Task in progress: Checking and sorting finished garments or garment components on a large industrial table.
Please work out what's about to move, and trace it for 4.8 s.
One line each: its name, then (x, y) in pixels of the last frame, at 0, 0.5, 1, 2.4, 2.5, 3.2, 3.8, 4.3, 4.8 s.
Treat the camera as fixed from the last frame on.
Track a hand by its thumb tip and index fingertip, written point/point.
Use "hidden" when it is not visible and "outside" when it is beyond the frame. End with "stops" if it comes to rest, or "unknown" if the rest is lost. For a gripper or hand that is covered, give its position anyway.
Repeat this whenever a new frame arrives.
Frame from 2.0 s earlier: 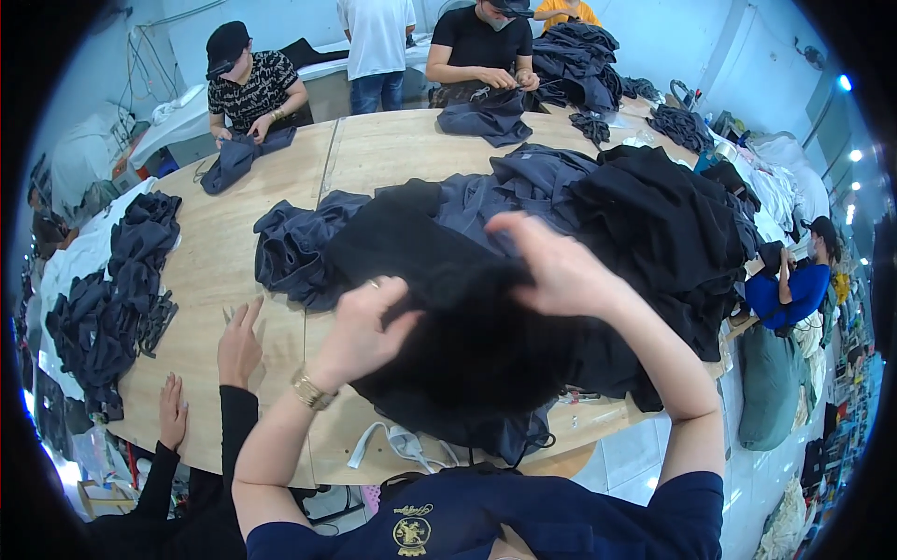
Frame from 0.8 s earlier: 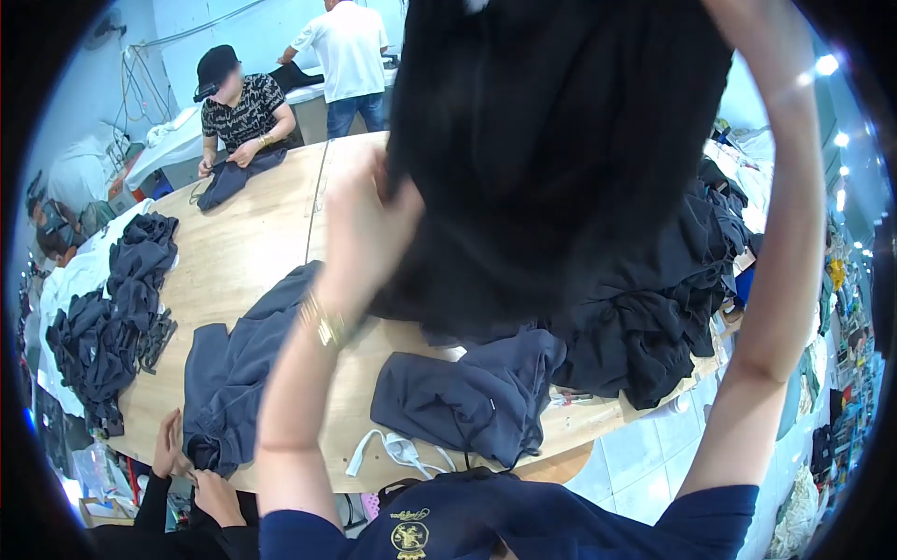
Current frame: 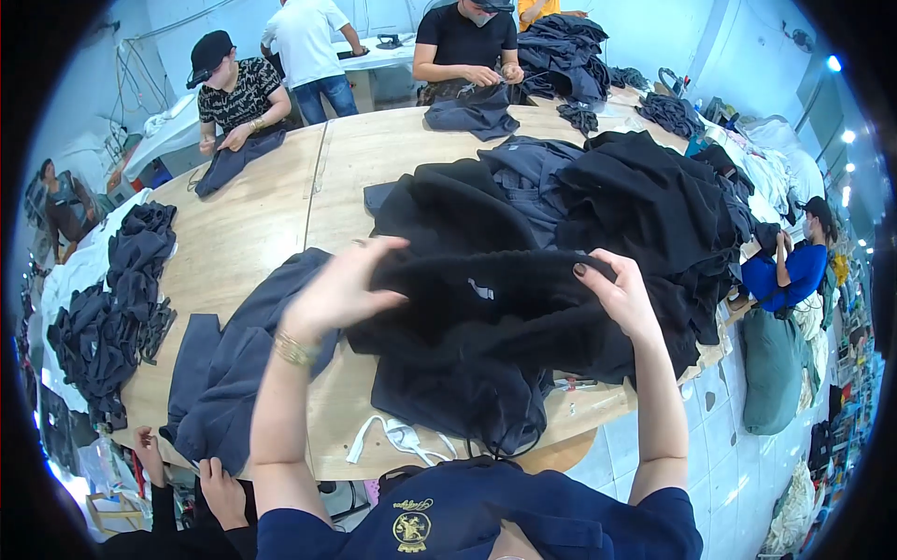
black sweatpants: (469, 287) (449, 294) (444, 288) (470, 275) (468, 283) (454, 314) (448, 304) (441, 277) (507, 285)
left hand: (388, 293)/(395, 246) (452, 321)/(449, 312) (473, 310)/(467, 304) (376, 250)/(385, 216) (443, 263)/(448, 216) (469, 327)/(452, 310) (462, 276)/(451, 261) (347, 223)/(329, 216) (436, 270)/(422, 215)
right hand: (578, 271)/(581, 277) (571, 266)/(575, 269) (520, 315)/(521, 261) (591, 248)/(605, 242) (581, 250)/(596, 245) (549, 315)/(546, 264) (506, 288)/(472, 198) (592, 311)/(576, 236) (598, 210)/(608, 194)

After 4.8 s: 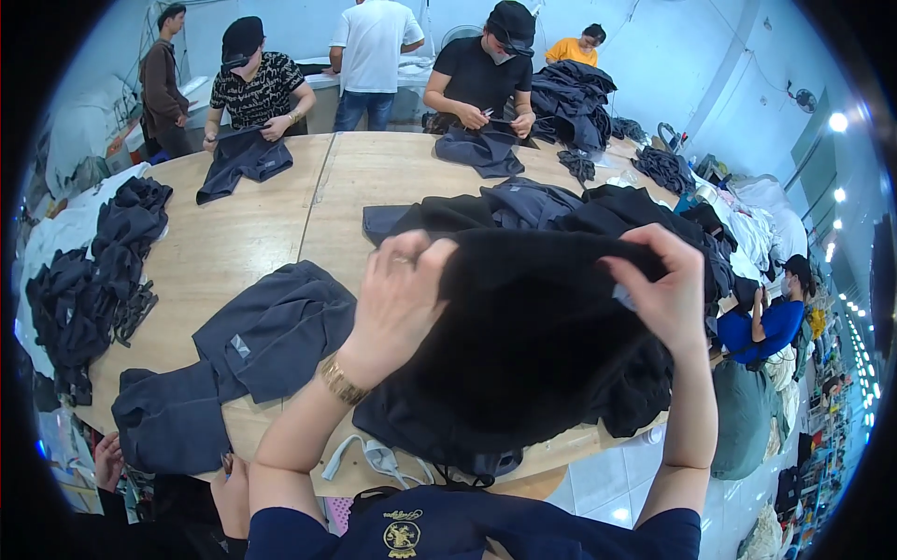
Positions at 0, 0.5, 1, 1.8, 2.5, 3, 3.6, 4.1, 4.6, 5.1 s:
black sweatpants: (519, 322) (475, 337) (460, 338) (450, 351) (468, 342) (458, 298) (510, 306) (501, 323) (478, 345) (464, 365)
left hand: (448, 300)/(448, 246) (435, 290)/(442, 265) (443, 330)/(427, 319) (455, 344)/(440, 332) (426, 317)/(420, 303) (360, 229)/(346, 219) (398, 309)/(395, 277) (448, 288)/(458, 244) (483, 358)/(472, 345) (487, 355)/(466, 354)
right hand: (608, 263)/(619, 250) (560, 305)/(583, 302) (560, 315)/(580, 311) (501, 337)/(495, 314) (508, 324)/(502, 249) (557, 367)/(558, 316) (612, 247)/(626, 235) (592, 263)/(601, 265) (542, 354)/(528, 299) (543, 330)/(537, 315)

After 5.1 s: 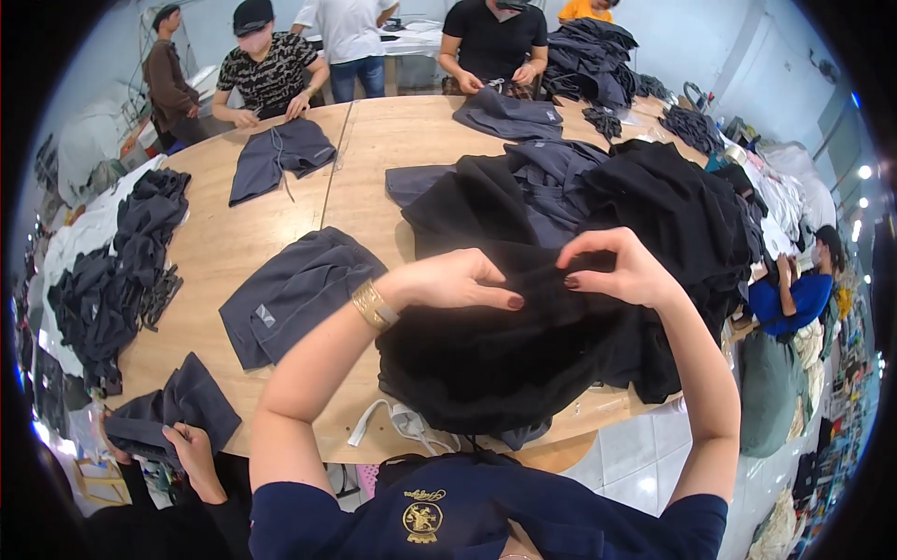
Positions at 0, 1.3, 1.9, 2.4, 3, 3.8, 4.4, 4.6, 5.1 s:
black sweatpants: (491, 322) (490, 276) (510, 323) (510, 320) (506, 316) (505, 321) (493, 335) (493, 301) (447, 232)
metal drawstring threading rod: hidden hidden hidden hidden hidden hidden (445, 236) (414, 126) (295, 106)
left hand: (514, 312)/(493, 312) (425, 240)/(404, 232) (500, 326)/(478, 324) (475, 310)/(487, 310) (478, 297)/(490, 296) (478, 289)/(495, 286) (471, 249)/(478, 228) (423, 143)/(436, 119) (260, 93)/(281, 94)
right hand: (572, 285)/(565, 269) (605, 301)/(609, 245) (578, 306)/(564, 278) (590, 291)/(592, 284) (583, 306)/(582, 294) (570, 316)/(564, 304) (511, 301)/(519, 276) (506, 207)/(523, 186) (589, 202)/(579, 170)

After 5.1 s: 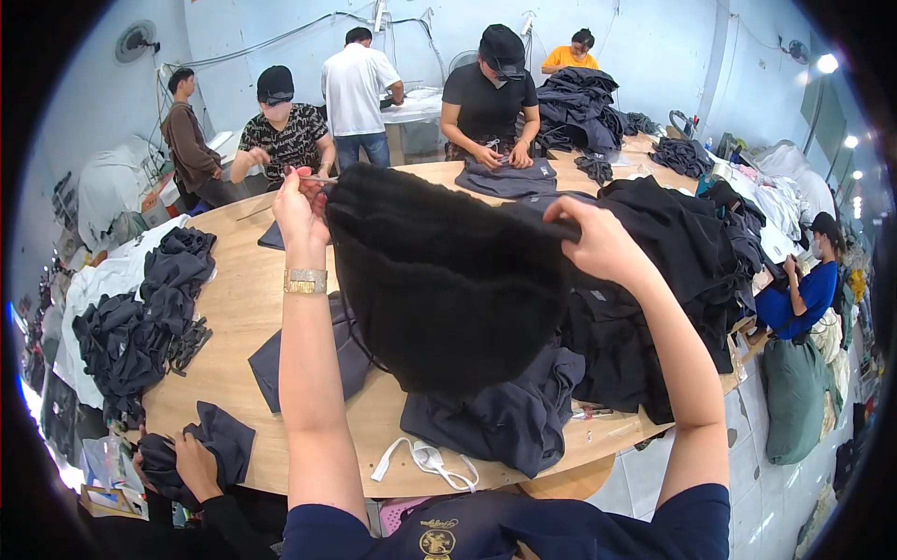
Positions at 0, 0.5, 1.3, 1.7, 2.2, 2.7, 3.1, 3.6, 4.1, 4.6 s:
black sweatpants: (448, 280) (475, 322) (473, 343) (469, 340) (487, 351) (487, 351) (487, 351) (468, 346) (473, 295) (427, 252)
metal drawstring threading rod: (317, 179) (363, 237) (342, 272) (345, 238) (488, 152) (546, 212) (567, 282) (505, 354) (452, 212) (520, 274)
left hand: (287, 167)/(304, 168) (297, 188)/(313, 189) (238, 191)/(245, 203) (250, 115)/(256, 138) (423, 161)/(455, 148) (465, 290)/(467, 283) (450, 300)/(457, 299) (308, 267)/(314, 250) (445, 212)/(433, 180) (306, 135)/(303, 123)
right hand: (569, 243)/(557, 217) (573, 353)/(557, 319) (528, 406)/(544, 397) (532, 357)/(537, 324) (474, 193)/(466, 193) (501, 246)/(507, 232) (520, 283)/(517, 278) (523, 366)/(536, 353) (490, 189)/(494, 168) (537, 287)/(548, 257)

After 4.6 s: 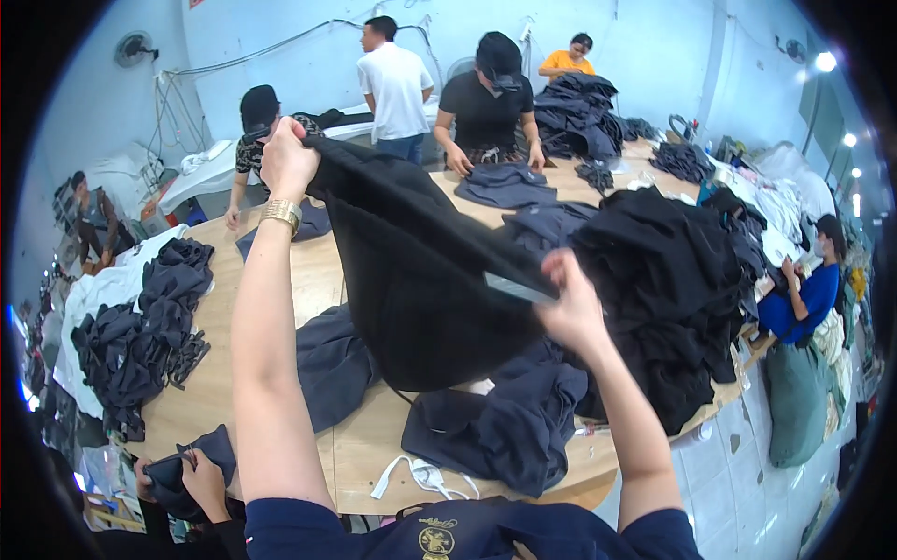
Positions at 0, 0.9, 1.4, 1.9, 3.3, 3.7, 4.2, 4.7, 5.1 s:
black sweatpants: (428, 273) (479, 287) (438, 302) (435, 274) (496, 320) (335, 160) (353, 265) (351, 236) (353, 217)
metal drawstring threading rod: (524, 291) (537, 169) (418, 123) (535, 230) (568, 269) (609, 277) (551, 389) (555, 399) (524, 403)
left hand: (300, 145)/(297, 133) (303, 172)/(292, 181) (428, 169)/(421, 135) (274, 154)/(271, 145) (438, 310)/(443, 293) (268, 143)/(265, 154) (416, 341)/(393, 313) (352, 200)/(336, 198) (453, 400)/(455, 370)
right hand: (542, 304)/(553, 273) (567, 190)/(563, 177) (461, 147)/(459, 125) (563, 279)/(565, 247) (579, 283)/(552, 292) (606, 283)/(596, 258) (529, 413)/(529, 400) (533, 431)/(535, 418) (510, 437)/(516, 418)

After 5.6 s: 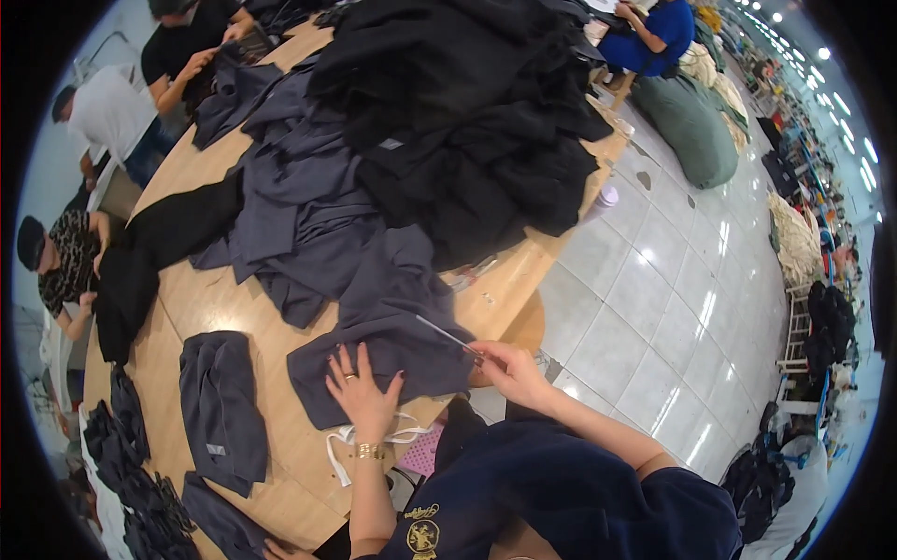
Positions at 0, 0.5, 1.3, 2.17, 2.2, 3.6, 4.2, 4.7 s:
metal drawstring threading rod: (455, 340) (614, 344) hidden (665, 80) (665, 72) outside outside outside
left hand: (399, 376)/(360, 345) (562, 362)/(547, 337) (621, 274)/(601, 259) (650, 166)/(634, 160) (646, 158)/(630, 154) (589, 123)/(571, 129) (592, 125)/(578, 134) (583, 126)/(567, 136)
right hand: (482, 361)/(468, 346) (635, 352)/(628, 329) (676, 246)/(670, 241) (667, 75)/(663, 72) (663, 69)/(659, 64) outside outside outside

